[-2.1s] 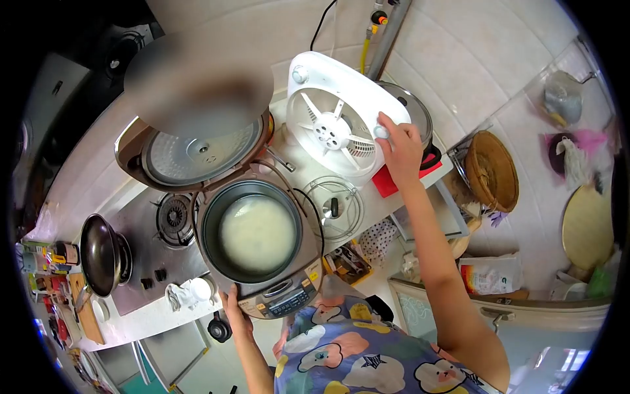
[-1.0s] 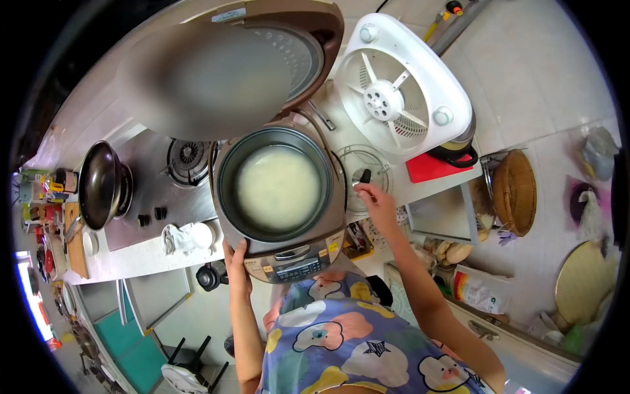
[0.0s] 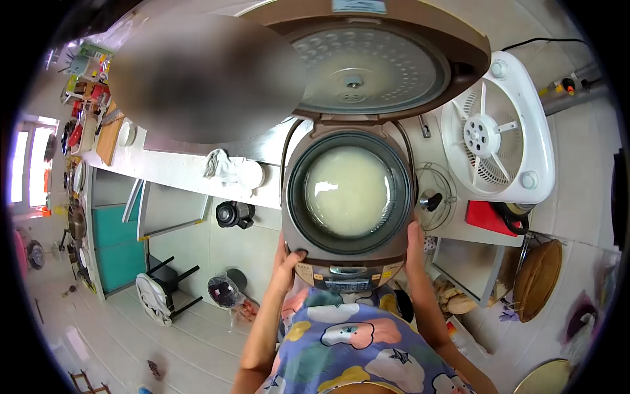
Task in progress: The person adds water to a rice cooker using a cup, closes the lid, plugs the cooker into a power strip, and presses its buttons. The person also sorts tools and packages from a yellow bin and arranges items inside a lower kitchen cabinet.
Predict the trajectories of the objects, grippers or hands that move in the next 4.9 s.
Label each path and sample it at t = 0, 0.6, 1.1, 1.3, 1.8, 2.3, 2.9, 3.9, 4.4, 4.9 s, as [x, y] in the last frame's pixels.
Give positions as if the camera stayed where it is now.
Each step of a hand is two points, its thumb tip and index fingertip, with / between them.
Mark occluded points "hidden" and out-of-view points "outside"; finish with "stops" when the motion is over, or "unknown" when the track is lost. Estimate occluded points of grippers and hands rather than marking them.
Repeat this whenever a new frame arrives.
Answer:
brown rice cooker: [348, 192] [342, 199] [337, 196] [335, 199] [335, 202] [352, 194] [337, 212] [342, 204] stops
glass pot lid with wire rack: [431, 199] [429, 201] [426, 186] [424, 179] [418, 144] [421, 150] stops
left hand: [302, 255]/[292, 225] [296, 266]/[286, 238] [296, 269]/[290, 242] [301, 275]/[292, 246] [301, 279]/[292, 251] [294, 261]/[281, 236] [287, 249]/[282, 233] [255, 243]/[254, 227] [266, 227]/[264, 212] [256, 205]/[247, 197]
right hand: [415, 221]/[408, 208] [424, 233]/[443, 229] [421, 221]/[441, 216] [421, 218]/[441, 210] [432, 170]/[445, 161] [411, 212]/[411, 201] [414, 69]/outside [439, 97]/[485, 37] [440, 112]/[465, 34] [417, 93]/[422, 21]

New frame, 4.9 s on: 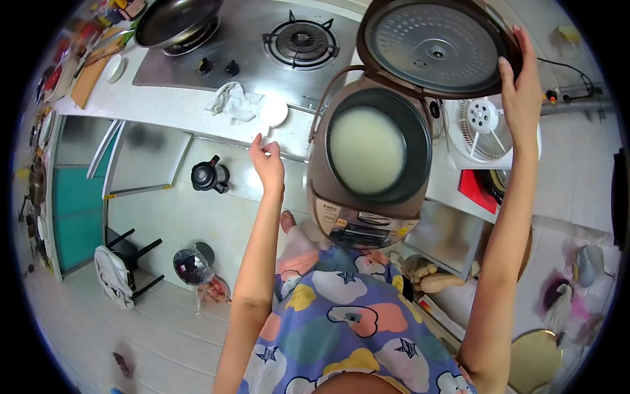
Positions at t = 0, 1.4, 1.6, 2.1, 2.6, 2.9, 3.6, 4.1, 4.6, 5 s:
brown rice cooker: [373, 146] [373, 146] [373, 146] [373, 146] [373, 146] [375, 147] [387, 150] [368, 157] [374, 156] [391, 154]
small white cup with handle: [273, 111] [322, 114] [348, 119] [376, 122] [310, 105] [273, 118] [272, 116] [272, 116] [272, 116] hidden
black power cord with plug: [426, 172] [426, 172] [426, 172] [426, 172] [426, 172] [426, 172] [426, 172] [426, 172] [426, 172] [419, 160]
left hand: [275, 143]/[262, 136] [297, 139]/[296, 135] [323, 141]/[319, 136] [355, 142]/[352, 136] [289, 134]/[287, 129] [263, 136]/[261, 138] [267, 149]/[260, 144] [285, 180]/[290, 163] [297, 175]/[298, 160] [360, 85]/[350, 64]
right hand: [504, 54]/[518, 26] [499, 65]/[536, 47] [499, 67]/[535, 48] [501, 69]/[536, 47] [499, 73]/[532, 44] [504, 86]/[523, 51] [493, 150]/[532, 114] [390, 237]/[407, 203] [398, 234]/[417, 204] [415, 181]/[422, 172]

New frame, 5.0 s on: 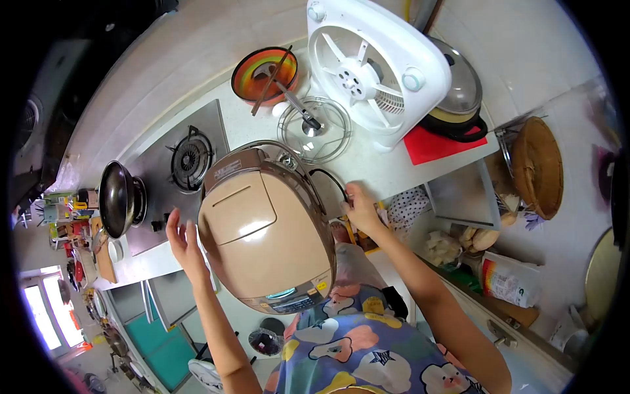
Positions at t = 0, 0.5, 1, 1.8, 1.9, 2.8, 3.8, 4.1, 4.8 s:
brown rice cooker: [267, 230] [264, 232] [271, 231] [284, 262] [297, 283] outside outside outside [452, 379]
black power cord with plug: [335, 180] [342, 180] [317, 173] [353, 232] [372, 260] outside outside outside [463, 391]
left hand: [188, 223]/[177, 210] [198, 180]/[199, 181] [198, 230]/[195, 213] [262, 323]/[251, 322] [277, 346]/[268, 343] outside outside outside outside/[456, 392]
right hand: [345, 202]/[349, 187] [357, 192]/[350, 177] [313, 214]/[322, 188] [334, 258]/[341, 261] [348, 283]/[355, 287] outside outside outside outside/[461, 393]

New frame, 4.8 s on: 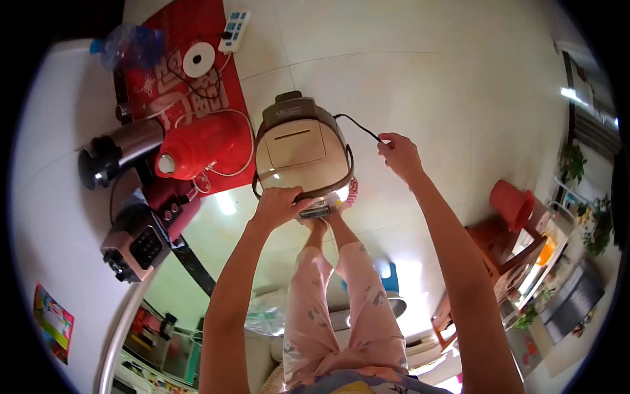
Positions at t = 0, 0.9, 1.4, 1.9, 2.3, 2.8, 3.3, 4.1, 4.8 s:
black power cord with plug: [366, 131] [400, 143] [416, 158] [457, 95] [387, 3] outside outside [358, 28] [368, 27]
white and blue power strip: [234, 31] [234, 31] [234, 31] [234, 31] [234, 31] [234, 31] [232, 32] [267, 63] [267, 63]
left hand: [311, 202]/[297, 198] [291, 159]/[281, 140] [424, 133]/[429, 127] [415, 82]/[436, 87] outside outside [247, 2]/[229, 3] [355, 93]/[340, 87] [359, 71]/[348, 67]
right hand: [381, 145]/[381, 139] [422, 160]/[419, 150] [453, 130]/[453, 124] [421, 5]/[411, 10] outside outside outside [277, 46]/[269, 55] [281, 43]/[279, 41]

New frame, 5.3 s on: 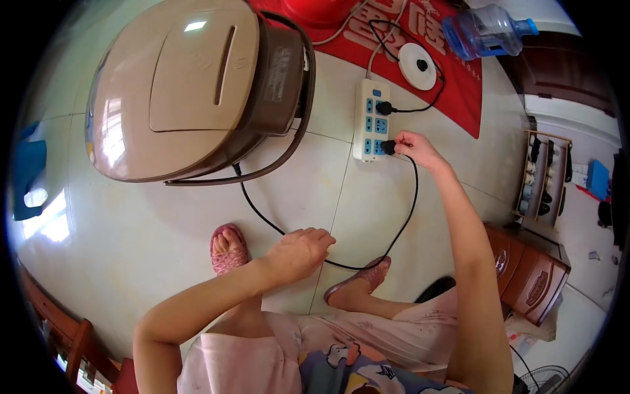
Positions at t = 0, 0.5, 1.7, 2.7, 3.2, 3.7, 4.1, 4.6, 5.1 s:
left hand: [321, 255]/[329, 242] [349, 214]/[359, 204] [347, 193]/[368, 174] [174, 363]/[174, 340] unknown
right hand: [395, 149]/[396, 147] [395, 147]/[396, 144] [389, 146]/[397, 136] [491, 292]/[497, 286] unknown

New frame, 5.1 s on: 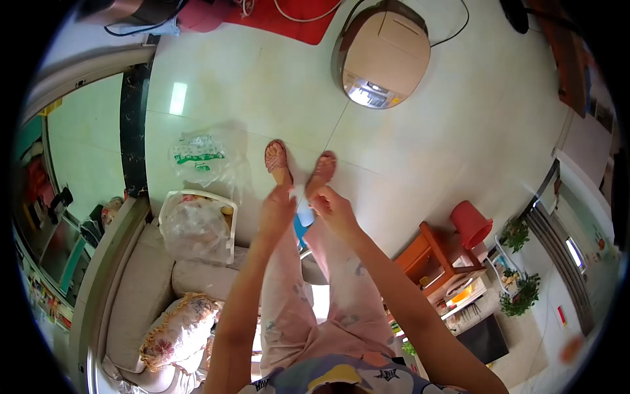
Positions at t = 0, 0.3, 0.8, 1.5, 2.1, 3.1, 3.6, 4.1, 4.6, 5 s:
clear plastic bag with green print: [204, 158] [204, 158] [202, 158] [233, 194] [174, 234] [187, 231] stops
left hand: [292, 198]/[291, 188] [236, 191]/[238, 183] [198, 159]/[197, 149] [224, 211]/[220, 198] [177, 246]/[167, 250] [220, 231]/[210, 222] [346, 203]/[347, 195] [347, 190]/[348, 185] [345, 190]/[346, 185] [350, 190]/[351, 186]
right hand: [313, 200]/[315, 197] [293, 201]/[295, 199] [293, 204]/[296, 203] [245, 194]/[247, 169] [212, 234]/[216, 219] [291, 207]/[293, 204] [364, 152]/[363, 149] [373, 133]/[373, 126] [378, 126]/[378, 119] [382, 127]/[381, 121]

